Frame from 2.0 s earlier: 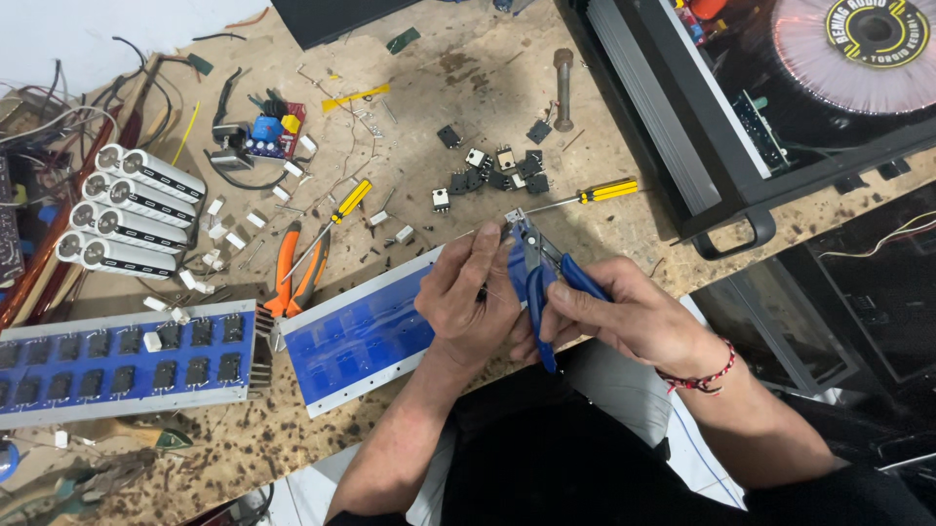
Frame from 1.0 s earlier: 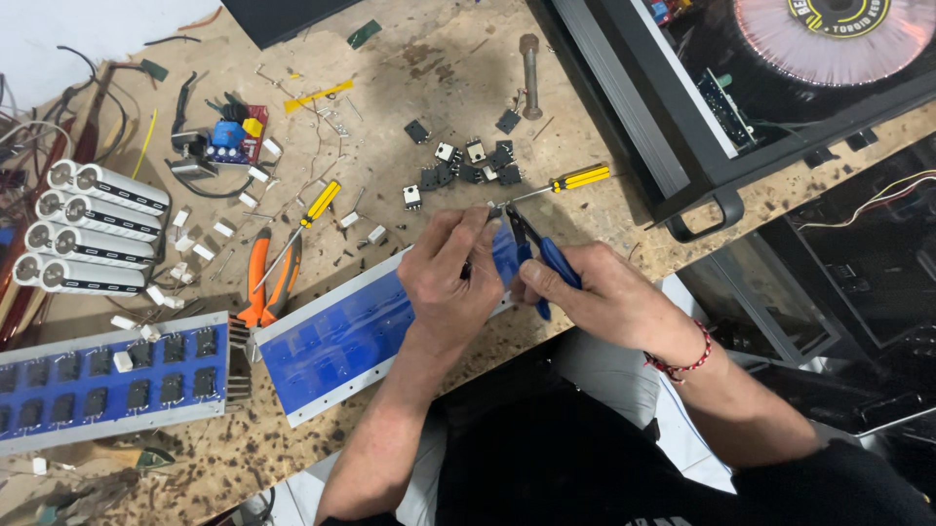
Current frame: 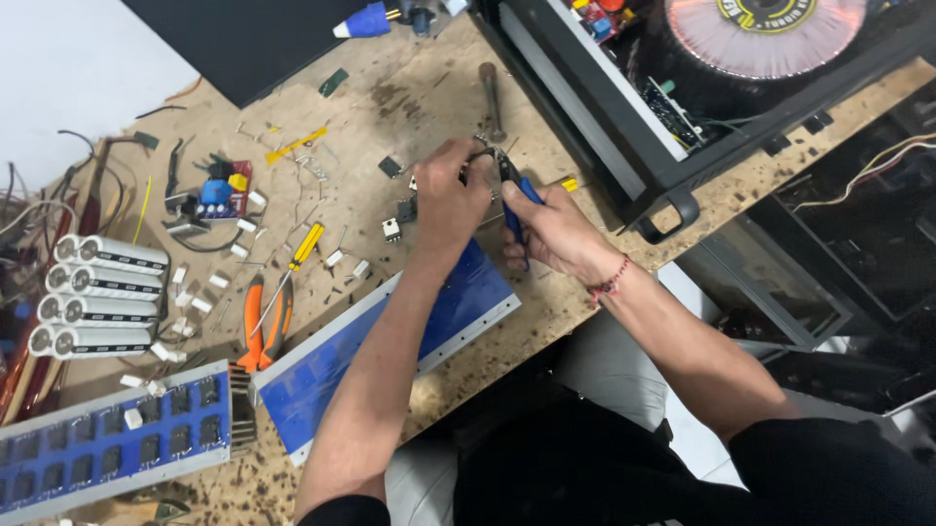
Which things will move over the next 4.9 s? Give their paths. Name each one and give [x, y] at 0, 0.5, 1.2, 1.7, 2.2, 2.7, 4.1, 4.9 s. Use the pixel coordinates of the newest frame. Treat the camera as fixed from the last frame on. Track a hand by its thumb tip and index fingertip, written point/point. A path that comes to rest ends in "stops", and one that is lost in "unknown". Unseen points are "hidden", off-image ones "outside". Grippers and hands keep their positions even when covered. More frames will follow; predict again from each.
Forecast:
blue-handled flush cutters: [512, 187] [521, 188] [526, 201] [545, 173] [543, 201] [465, 198] [482, 278] [483, 275]
black power transistor: [480, 149] [494, 147] [498, 155] [477, 146] [411, 183] hidden hidden hidden
left hand: [489, 148]/[484, 153] [499, 140]/[498, 150] [494, 152]/[492, 148] [473, 147]/[477, 142] [416, 178]/[423, 178] [440, 262]/[409, 202] [425, 253]/[424, 234] [436, 251]/[440, 234]
right hand: [497, 187]/[500, 221] [501, 186]/[509, 218] [514, 192]/[510, 249] [530, 165]/[528, 219] [531, 198]/[520, 247] [442, 243]/[455, 249] [462, 295]/[473, 333] [460, 289]/[474, 324]

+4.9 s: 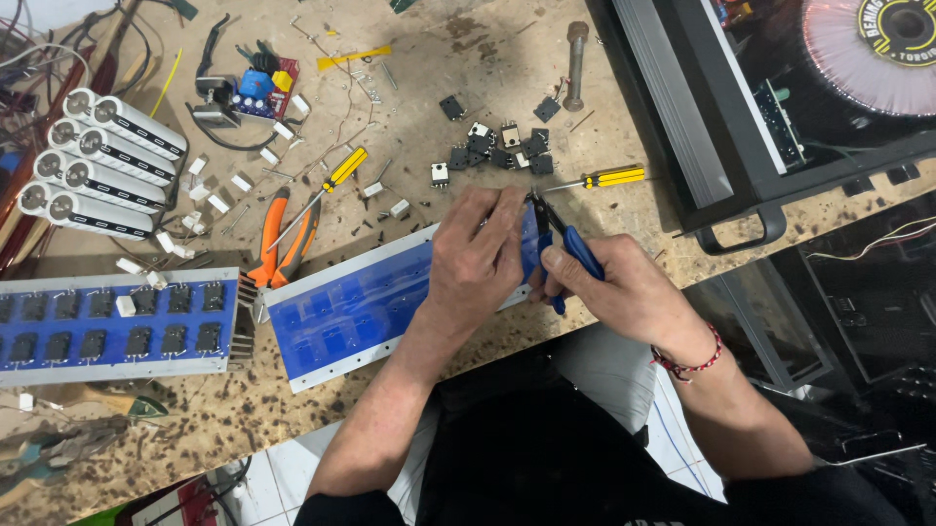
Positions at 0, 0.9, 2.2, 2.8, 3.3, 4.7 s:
blue-handled flush cutters: [556, 243] [622, 165] [635, 180] [596, 205] [594, 208] [591, 222]
black power transistor: [522, 200] [525, 130] hidden hidden hidden hidden
white ceramic resistor: [124, 305] [124, 305] [124, 305] [149, 289] hidden hidden
left hand: [516, 205]/[530, 187] [526, 126]/[531, 119] [2, 391]/[16, 413] [163, 314]/[117, 275] [129, 253]/[128, 260] [143, 403]/[153, 268]
right hand: [530, 252]/[530, 292] [605, 151]/[590, 209] [617, 188]/[646, 183] [582, 217]/[632, 217] [579, 220]/[624, 223] [491, 250]/[502, 207]

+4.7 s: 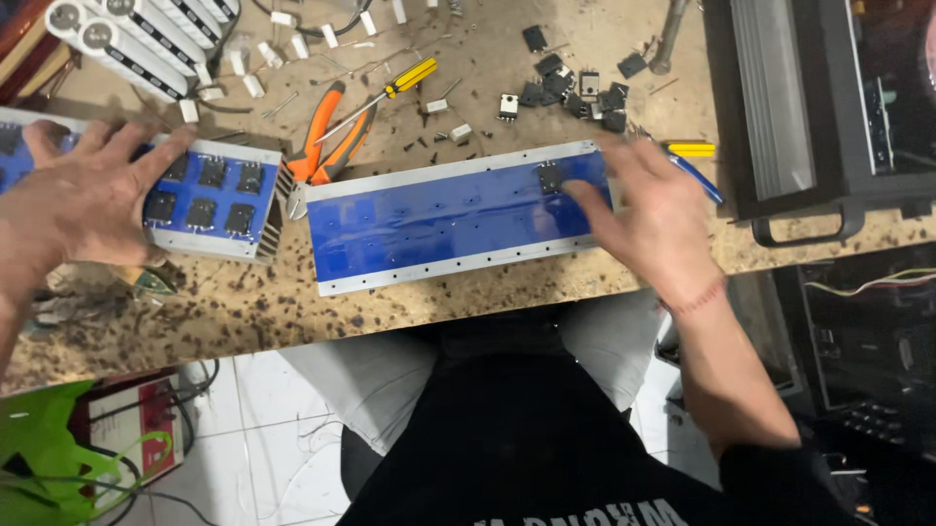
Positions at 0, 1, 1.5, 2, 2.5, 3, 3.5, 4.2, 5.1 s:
blue-handled flush cutters: [684, 168] [662, 162] stops
orange-handled cutting pliers: [317, 153] [317, 153] [317, 153] [318, 150] [452, 44] [668, 222] [624, 242] [577, 226] [548, 234]
blue heatsink with rows of transistors: [117, 183] [230, 191] [261, 264] [260, 304] [261, 230] [215, 148] [223, 152] [238, 165] [266, 147]
left hand: [157, 269]/[192, 128] [234, 299]/[304, 130] [255, 319]/[338, 221] [284, 337]/[360, 281] [258, 315]/[342, 213] [252, 242]/[271, 92] [253, 231]/[285, 91] [262, 253]/[283, 115] [512, 254]/[565, 206]
right hand: [568, 180]/[593, 135] [648, 196]/[688, 160] [565, 160]/[557, 132] [334, 158]/[337, 138] [527, 10]/[486, 4] [690, 301]/[650, 258] [676, 294]/[639, 290] [619, 280]/[552, 242] [564, 281]/[500, 255]

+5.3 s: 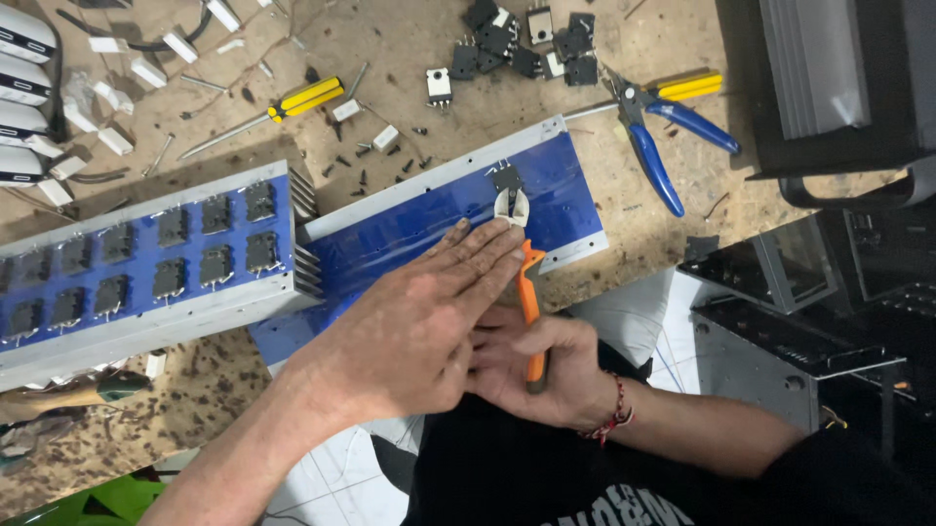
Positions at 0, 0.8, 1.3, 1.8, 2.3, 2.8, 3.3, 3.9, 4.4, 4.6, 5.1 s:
orange-handled cutting pliers: [518, 272] [532, 268] [520, 267] [541, 260] [565, 251] [519, 264] [531, 270] [511, 266] [503, 262] [504, 263] [570, 256]
left hand: [465, 340]/[525, 247] [500, 341]/[534, 250] [451, 246]/[450, 170] [442, 237]/[448, 161] [444, 243]/[445, 164] [440, 239]/[445, 169] [532, 273]/[457, 166] [506, 261]/[461, 172] [507, 262]/[459, 175] [510, 264]/[458, 173] [513, 279]/[455, 175]
right hand: [527, 351]/[448, 322] [529, 383]/[525, 351] [551, 382]/[489, 344] [590, 363]/[518, 340] [648, 320]/[554, 336] [539, 367]/[469, 338] [559, 370]/[482, 312] [528, 365]/[467, 321] [518, 365]/[450, 322] [513, 361]/[456, 328] [622, 327]/[604, 326]

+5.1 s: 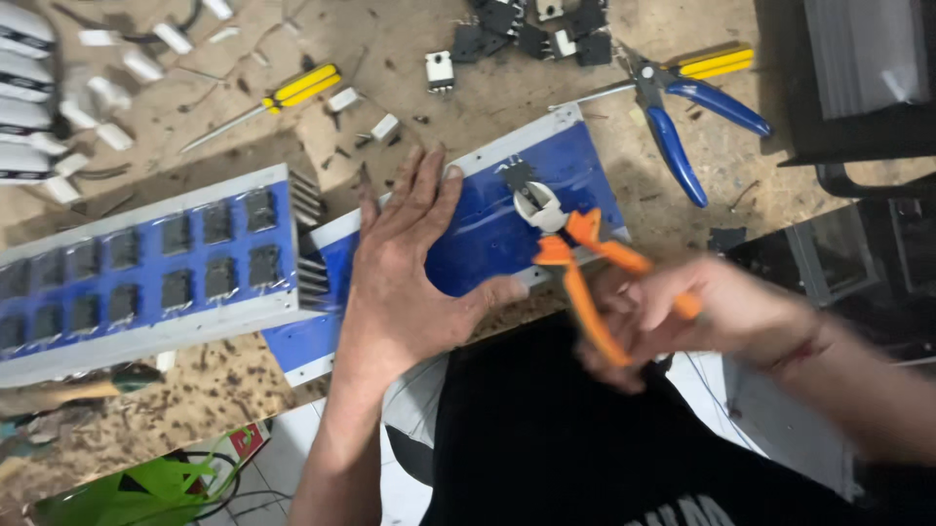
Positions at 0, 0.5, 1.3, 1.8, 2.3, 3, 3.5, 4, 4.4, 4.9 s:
orange-handled cutting pliers: [581, 254] [699, 266] [657, 175] [663, 218] stops
yellow-handled screwdriver: [687, 70] [687, 70] [687, 70] [687, 70] [676, 74] [713, 96] [550, 165] [536, 177] [535, 190] [533, 207]
left hand: [520, 280]/[457, 170] [497, 201]/[530, 182] [342, 153]/[334, 90] [293, 68]/[281, 52] [376, 137]/[386, 92] [519, 253]/[532, 225] [538, 214]/[549, 228] [526, 208]/[540, 217] [522, 209]/[536, 216] [501, 203]/[538, 200]
right hand: [637, 331]/[618, 330] [689, 334]/[664, 297] [650, 211]/[709, 180] [733, 168]/[734, 159] [718, 62]/[700, 63] [840, 46]/[803, 7] [587, 132]/[582, 150] [555, 141]/[533, 158] [521, 258]/[556, 293] [505, 143]/[612, 197]

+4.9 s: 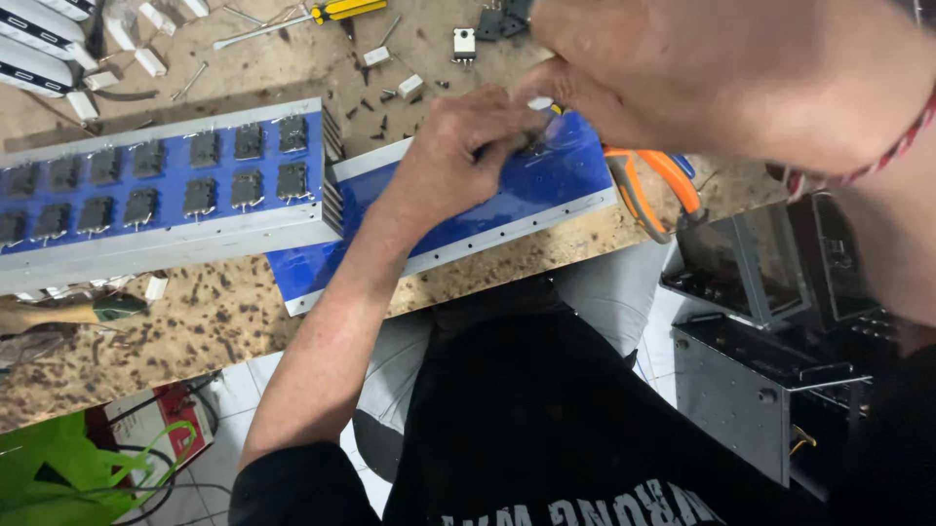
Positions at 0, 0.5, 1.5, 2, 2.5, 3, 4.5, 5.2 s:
yellow-handled screwdriver: [557, 107] [567, 96] [585, 66] [591, 55] [829, 35] [778, 85] [701, 85] [701, 85]
black power transistor: [532, 145] [532, 145] [532, 145] [533, 141] hidden hidden [536, 138] [513, 132]
left hand: [518, 130]/[553, 124] [454, 114]/[506, 62] [504, 142]/[536, 114] [520, 139]/[553, 77] [518, 131]/[552, 98] [559, 116]/[562, 97] [429, 154]/[443, 106] [433, 200]/[403, 142]
right hand: [542, 48]/[626, 90] outside/[661, 29] [555, 110]/[562, 113] [688, 81]/[612, 74] [832, 30]/[840, 25] [772, 52]/[779, 57] [572, 145]/[589, 140] [514, 146]/[547, 133]

